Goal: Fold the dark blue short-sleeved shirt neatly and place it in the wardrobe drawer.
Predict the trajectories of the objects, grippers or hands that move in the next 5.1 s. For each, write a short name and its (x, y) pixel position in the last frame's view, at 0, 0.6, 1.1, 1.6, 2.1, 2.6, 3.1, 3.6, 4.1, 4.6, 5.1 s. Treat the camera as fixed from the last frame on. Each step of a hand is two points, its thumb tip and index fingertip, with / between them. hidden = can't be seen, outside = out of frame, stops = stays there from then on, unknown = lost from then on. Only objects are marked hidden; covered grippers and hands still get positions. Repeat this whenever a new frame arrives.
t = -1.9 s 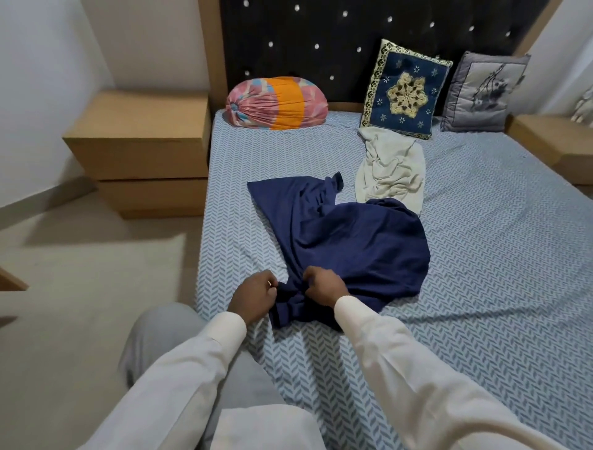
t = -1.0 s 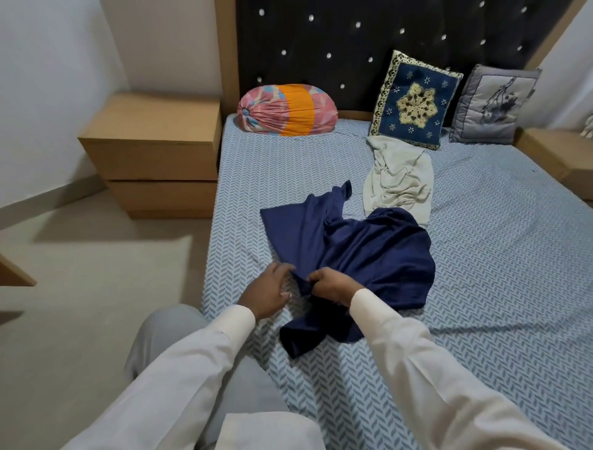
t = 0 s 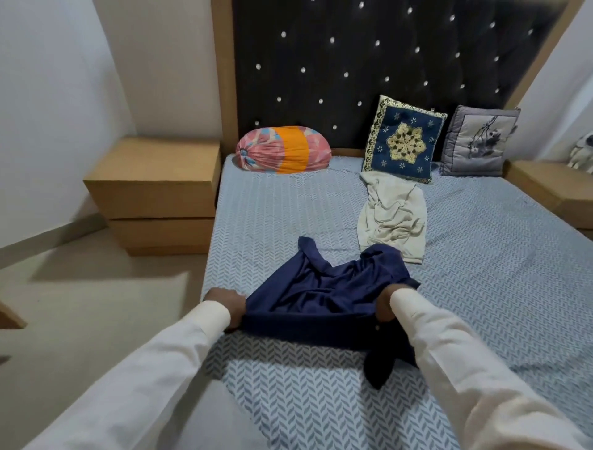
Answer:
dark blue short-sleeved shirt: (326, 299) (328, 123) (304, 239) (289, 275) (285, 272) (285, 322) (305, 214) (321, 192) (321, 290) (315, 339) (323, 361)
left hand: (233, 318)/(235, 306) (231, 70)/(239, 42) (229, 291)/(237, 291) (238, 343)/(239, 336) (228, 342)/(234, 339) (192, 380)/(186, 371) (233, 151)/(240, 149) (227, 218)/(228, 217) (231, 370)/(243, 360) (210, 426)/(214, 399) (228, 431)/(227, 407)
right hand: (376, 315)/(384, 301) (415, 114)/(412, 78) (379, 267)/(372, 264) (340, 340)/(348, 325) (342, 332)/(350, 325) (369, 395)/(370, 399) (389, 177)/(383, 170) (415, 203)/(406, 202) (411, 335)/(395, 327) (416, 404)/(406, 392) outside

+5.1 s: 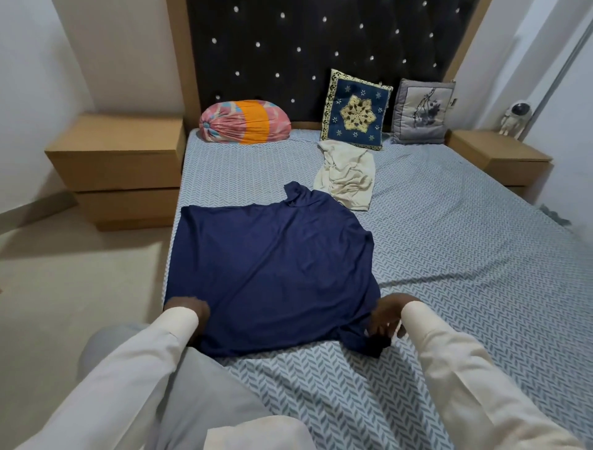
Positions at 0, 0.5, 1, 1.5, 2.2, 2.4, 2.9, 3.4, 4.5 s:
left hand: (199, 329)/(198, 317) (272, 326)/(270, 283) (271, 324)/(269, 285) (199, 332)/(192, 309) (176, 346)/(167, 344) (163, 351)/(148, 339) (175, 366)/(166, 366) (169, 355)/(167, 340) (264, 361)/(253, 318)
right hand: (375, 335)/(379, 337) (380, 290)/(386, 294) (398, 301)/(398, 306) (375, 313)/(376, 306) (381, 319)/(386, 312) (336, 350)/(335, 339) (347, 332)/(345, 332) (389, 331)/(412, 335) (401, 325)/(407, 328)

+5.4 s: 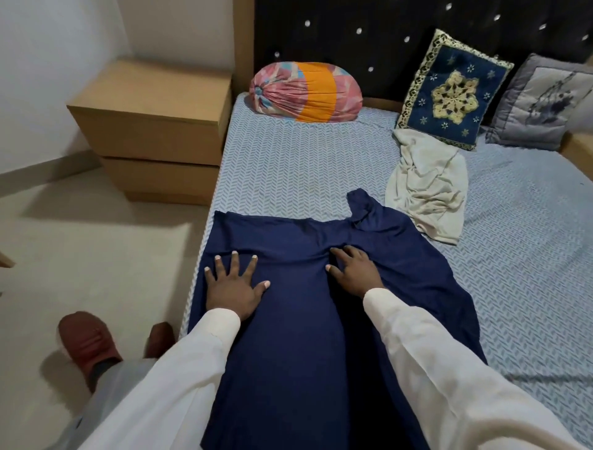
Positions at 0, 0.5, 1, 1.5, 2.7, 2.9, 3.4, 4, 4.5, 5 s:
dark blue short-sleeved shirt: (324, 320) (311, 304) (315, 305) (320, 307) (338, 334) (344, 344) (343, 343) (341, 348) (330, 303) (335, 293)
left hand: (267, 279)/(253, 254) (247, 224)/(228, 208) (269, 224)/(251, 206) (303, 254)/(291, 230) outside/(328, 439) outside (235, 437)/(239, 420) (190, 430)/(200, 418) (202, 316)/(201, 317) (218, 313)/(204, 289)
right hand: (328, 266)/(335, 248) (313, 228)/(325, 212) (324, 228)/(331, 209) (415, 230)/(419, 229) (469, 367)/(487, 369) outside outside/(419, 442) outside (405, 326)/(399, 329) (375, 319)/(395, 301)

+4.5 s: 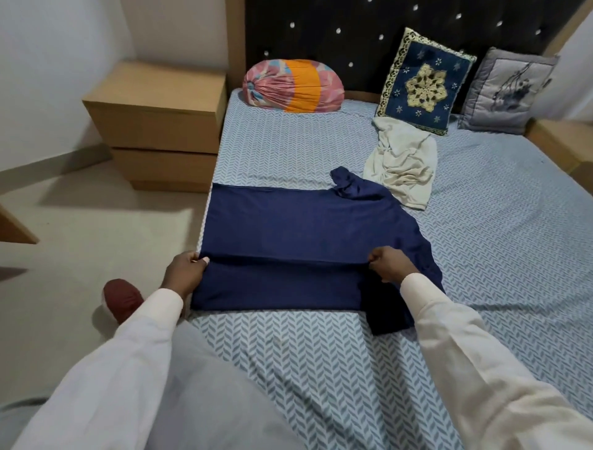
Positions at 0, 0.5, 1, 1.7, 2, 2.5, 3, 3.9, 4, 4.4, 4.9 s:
dark blue short-sleeved shirt: (313, 249) (317, 241) (307, 242) (310, 246) (313, 245) (313, 241) (317, 244) (311, 246) (310, 246) (304, 253) (299, 250)
left hand: (209, 260)/(208, 264) (222, 258)/(210, 240) (320, 293)/(315, 266) (304, 291)/(301, 268) (267, 268)/(267, 251) (226, 255)/(209, 254) (206, 284)/(194, 270) (262, 266)/(249, 252) (255, 250)/(245, 242) (237, 198)/(235, 186) (219, 191)/(222, 191)
right hand: (374, 266)/(369, 268) (350, 261)/(366, 247) (396, 214)/(394, 209) (432, 280)/(439, 283) (387, 257)/(391, 248) (337, 272)/(339, 245) (350, 290)/(354, 262) (332, 266)/(340, 266) (330, 250)/(337, 251) (334, 195)/(333, 188) (347, 201)/(345, 196)

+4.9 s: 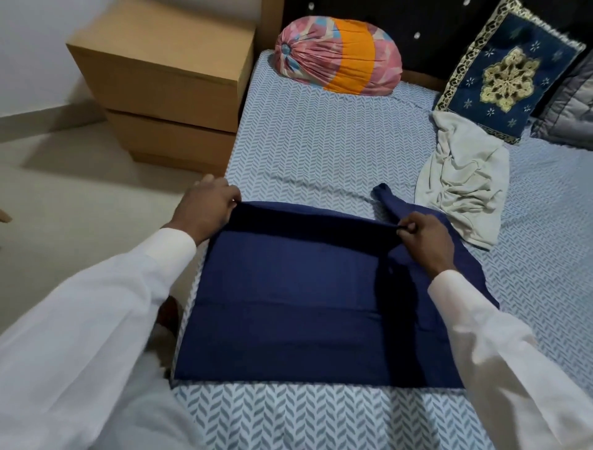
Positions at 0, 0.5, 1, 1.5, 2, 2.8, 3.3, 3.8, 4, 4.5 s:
dark blue short-sleeved shirt: (329, 297) (351, 318) (348, 312) (341, 318) (332, 312) (333, 316) (346, 319) (364, 318) (366, 322) (390, 322)
left hand: (231, 203)/(235, 201) (202, 305)/(207, 304) (277, 277)/(249, 242) (274, 280)/(255, 249) (321, 311)/(305, 269) (319, 314)/(305, 271) (250, 306)/(227, 272) (215, 350)/(187, 343) (213, 347)/(206, 349) (251, 359)/(258, 312)
right hand: (401, 234)/(399, 228) (404, 319)/(405, 312) (380, 270)/(391, 245) (498, 333)/(532, 347) (453, 267)/(466, 264) (444, 298)/(448, 281) (444, 295)/(471, 286) (261, 279)/(266, 270) (186, 279)/(227, 257) (266, 269)/(269, 265)

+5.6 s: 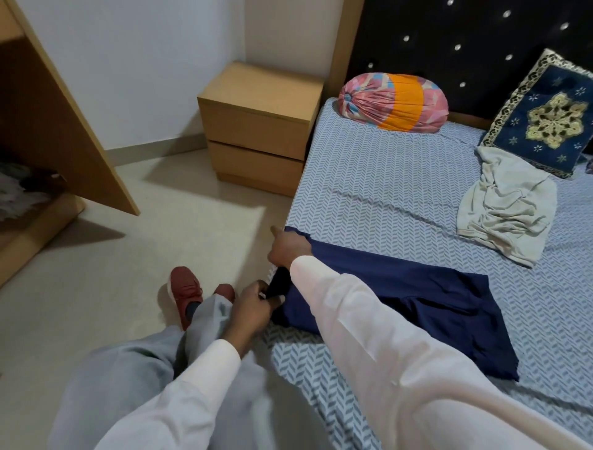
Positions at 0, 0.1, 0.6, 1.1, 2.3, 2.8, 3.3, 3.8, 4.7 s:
dark blue short-sleeved shirt: (398, 295) (383, 294) (388, 297) (406, 307) (396, 312) (362, 301) (359, 303) (358, 297) (382, 351)
left hand: (283, 295)/(274, 298) (263, 284)/(249, 294) (334, 324)/(336, 308) (376, 341)/(364, 314) (340, 305)/(330, 310) (396, 368)/(376, 344) (393, 383)/(386, 368) (380, 371)/(381, 357) (341, 284)/(343, 284)
right hand: (281, 252)/(277, 234) (264, 245)/(264, 239) (339, 277)/(347, 244) (437, 297)/(442, 273) (447, 370)/(456, 372) (427, 300)/(439, 295) (440, 312)/(424, 304) (434, 305)/(425, 298) (450, 305)/(457, 304)

